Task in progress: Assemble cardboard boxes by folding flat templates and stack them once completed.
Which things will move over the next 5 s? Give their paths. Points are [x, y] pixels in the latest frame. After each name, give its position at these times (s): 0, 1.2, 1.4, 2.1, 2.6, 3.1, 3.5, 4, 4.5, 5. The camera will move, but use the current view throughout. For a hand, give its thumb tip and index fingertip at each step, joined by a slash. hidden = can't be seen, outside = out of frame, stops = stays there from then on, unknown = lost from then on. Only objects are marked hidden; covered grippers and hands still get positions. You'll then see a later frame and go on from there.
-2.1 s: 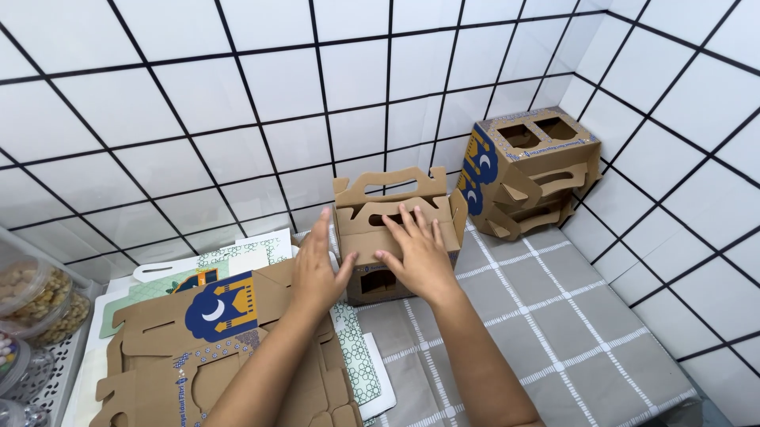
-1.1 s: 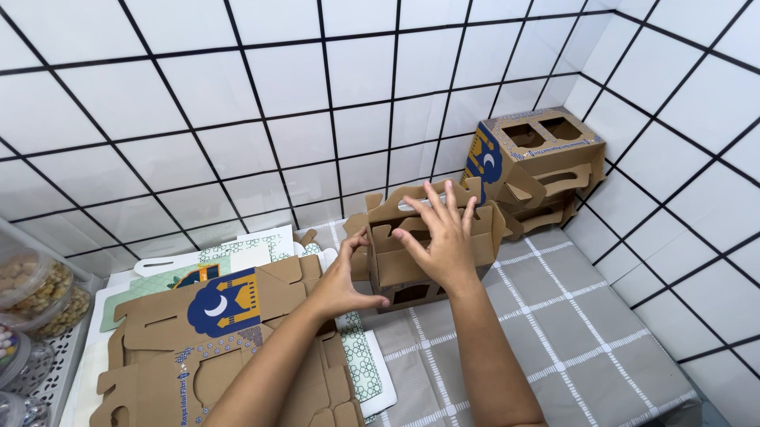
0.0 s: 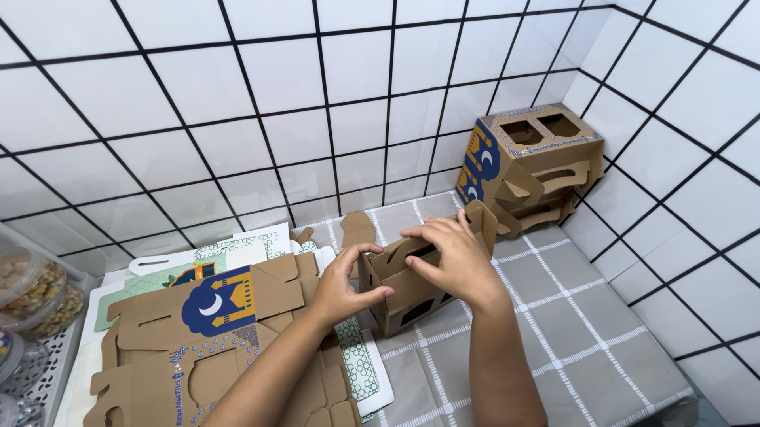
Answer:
brown cardboard gable box with windows: [418, 275] [416, 255] stops
left hand: [394, 294]/[380, 253] [384, 270]/[355, 215] [384, 271]/[354, 217] [369, 259]/[364, 218] [362, 259]/[370, 225] [361, 258]/[368, 226] [360, 258]/[368, 227] [362, 258]/[361, 216] [367, 256]/[352, 217] [361, 249]/[357, 223]
right hand: [407, 261]/[404, 235] [399, 224]/[401, 219] [398, 226]/[400, 222] [394, 226]/[395, 223] [393, 226]/[392, 222] [423, 241]/[420, 198] [447, 226]/[431, 198] [390, 225]/[389, 220] [389, 229]/[388, 226] [389, 229]/[388, 228]

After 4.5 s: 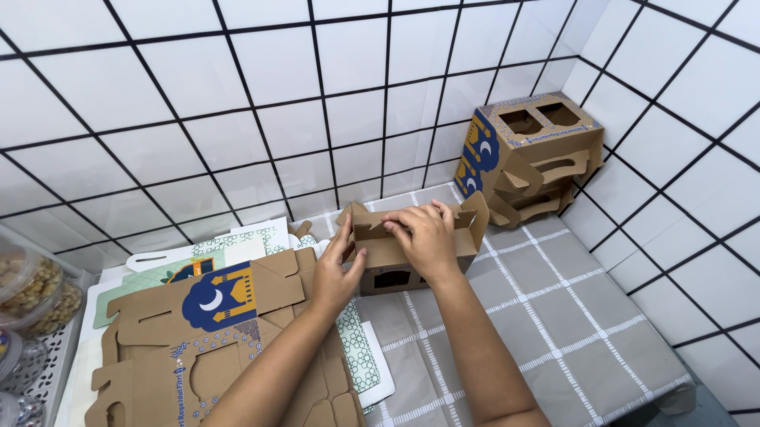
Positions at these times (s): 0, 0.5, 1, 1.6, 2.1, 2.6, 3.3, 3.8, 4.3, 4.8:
left hand: [364, 252]/[347, 212] [357, 244]/[353, 218] [376, 251]/[357, 219] [377, 251]/[359, 219] [374, 249]/[357, 219] [376, 254]/[356, 219] [377, 254]/[353, 217] [369, 251]/[338, 213] [362, 248]/[340, 212] [373, 257]/[371, 225]
right hand: [385, 223]/[384, 221] [386, 223]/[385, 222] [389, 224]/[388, 223] [389, 223]/[388, 216] [387, 222]/[386, 215] [388, 221]/[388, 217] [394, 212]/[393, 211] [416, 204]/[406, 199] [454, 243]/[473, 199] [456, 238]/[471, 193]

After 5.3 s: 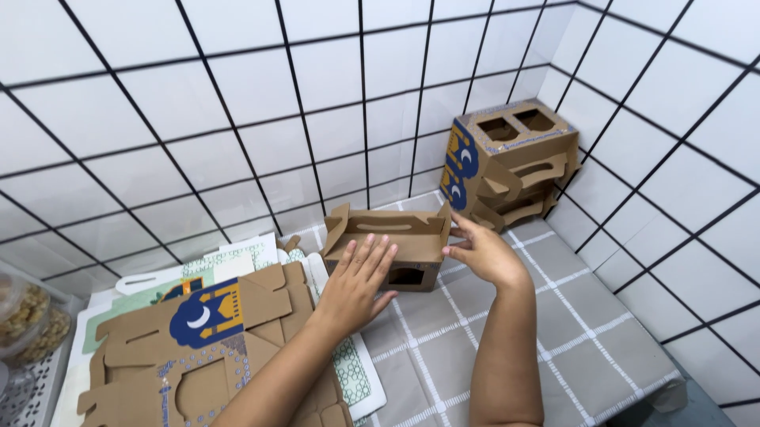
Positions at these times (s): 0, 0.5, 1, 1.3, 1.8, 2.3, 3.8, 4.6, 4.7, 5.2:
left hand: [399, 292]/[398, 247] [426, 258]/[407, 209] [425, 262]/[410, 210] [425, 262]/[410, 211] [425, 262]/[410, 212] [424, 262]/[409, 212] [422, 268]/[408, 212] [344, 231]/[349, 213] [358, 231]/[361, 216] [366, 243]/[367, 225]
right hand: [443, 250]/[449, 208] [442, 248]/[446, 211] [437, 253]/[441, 218] [434, 228]/[434, 210] [438, 224]/[431, 210] [435, 229]/[428, 211] [445, 206]/[437, 214] [420, 227]/[416, 204] [421, 228]/[414, 209] [417, 219]/[413, 217]

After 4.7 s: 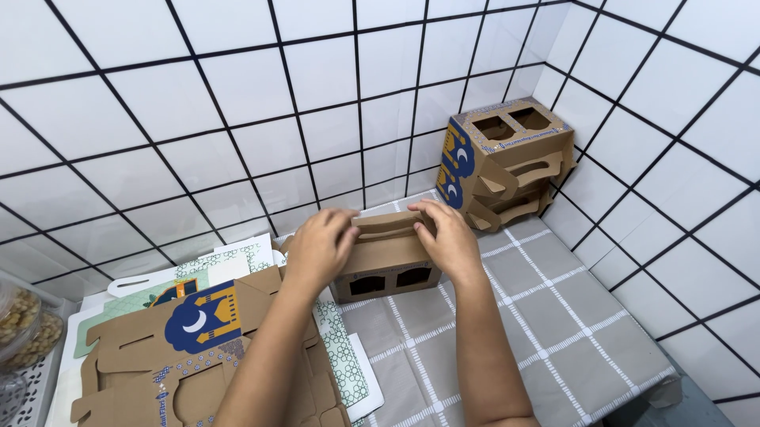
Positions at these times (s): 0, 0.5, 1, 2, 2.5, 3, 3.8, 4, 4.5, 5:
brown cardboard gable box with windows: [384, 256] [384, 255] [383, 255] [388, 256] [396, 218] [395, 217] [382, 271] [386, 235] [402, 209] [384, 219]
left hand: [354, 231]/[357, 217] [362, 243]/[363, 226] [373, 235]/[345, 193] [345, 244]/[346, 236] [353, 225]/[351, 221] [339, 211]/[337, 209] [350, 217]/[355, 202] [344, 215]/[314, 172] [371, 237]/[337, 194] [334, 227]/[322, 188]
right hand: [416, 228]/[410, 209] [412, 219]/[408, 217] [414, 213]/[406, 212] [386, 234]/[380, 221] [418, 210]/[416, 191] [452, 210]/[448, 201] [415, 231]/[410, 223] [449, 210]/[444, 200] [478, 200]/[485, 178] [454, 225]/[461, 223]

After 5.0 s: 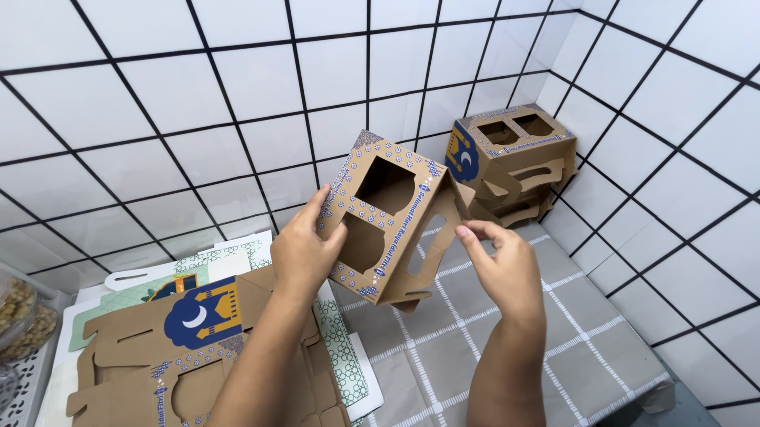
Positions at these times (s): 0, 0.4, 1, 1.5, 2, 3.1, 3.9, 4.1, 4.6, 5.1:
brown cardboard gable box with windows: [392, 221] [383, 226] [394, 241] [489, 115] [532, 104] stops
left hand: [338, 227]/[327, 188] [339, 227]/[332, 187] [373, 236]/[365, 198] [340, 201]/[311, 164] [334, 198]/[308, 165] [323, 200]/[325, 193] outside/[349, 424] outside [274, 303]/[247, 257] [228, 339]/[201, 282]
right hand: [457, 229]/[464, 227] [437, 239]/[445, 234] [392, 249]/[405, 233] [501, 101]/[515, 98] [474, 117]/[492, 98] [482, 133]/[485, 91] [344, 275]/[346, 257] [345, 267]/[345, 250] [334, 268]/[330, 254] [341, 265]/[336, 257]

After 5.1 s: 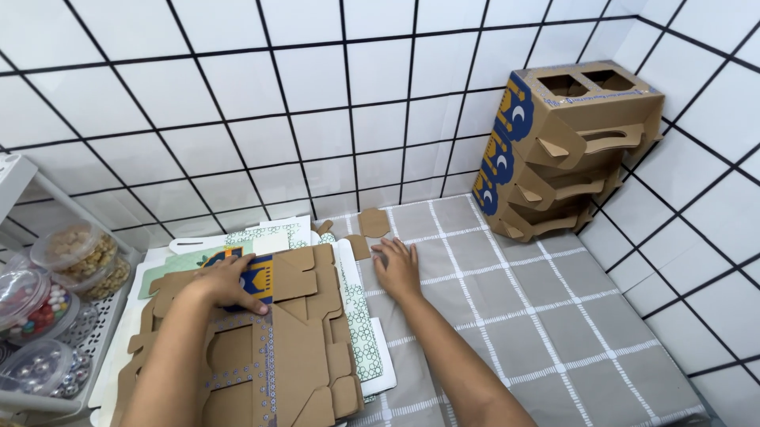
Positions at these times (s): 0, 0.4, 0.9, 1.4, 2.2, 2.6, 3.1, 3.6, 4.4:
brown box template with blue crescent print: [243, 342] [240, 340] [270, 334] [299, 306] [371, 268] [373, 266] [381, 253] [382, 259] [373, 264]
left hand: [268, 311]/[250, 257] [271, 307]/[246, 258] [296, 291]/[254, 253] [311, 243]/[291, 238] [334, 240]/[305, 210] [357, 259]/[326, 216] [357, 235]/[333, 201] [355, 245]/[332, 209] [337, 252]/[323, 221]
right hand: [375, 257]/[371, 249] [393, 250]/[388, 244] [411, 241]/[402, 235] [416, 240]/[404, 234] [429, 242]/[438, 224] [421, 240]/[434, 220] [423, 232]/[437, 207] [415, 229]/[433, 210] [406, 254]/[416, 227]

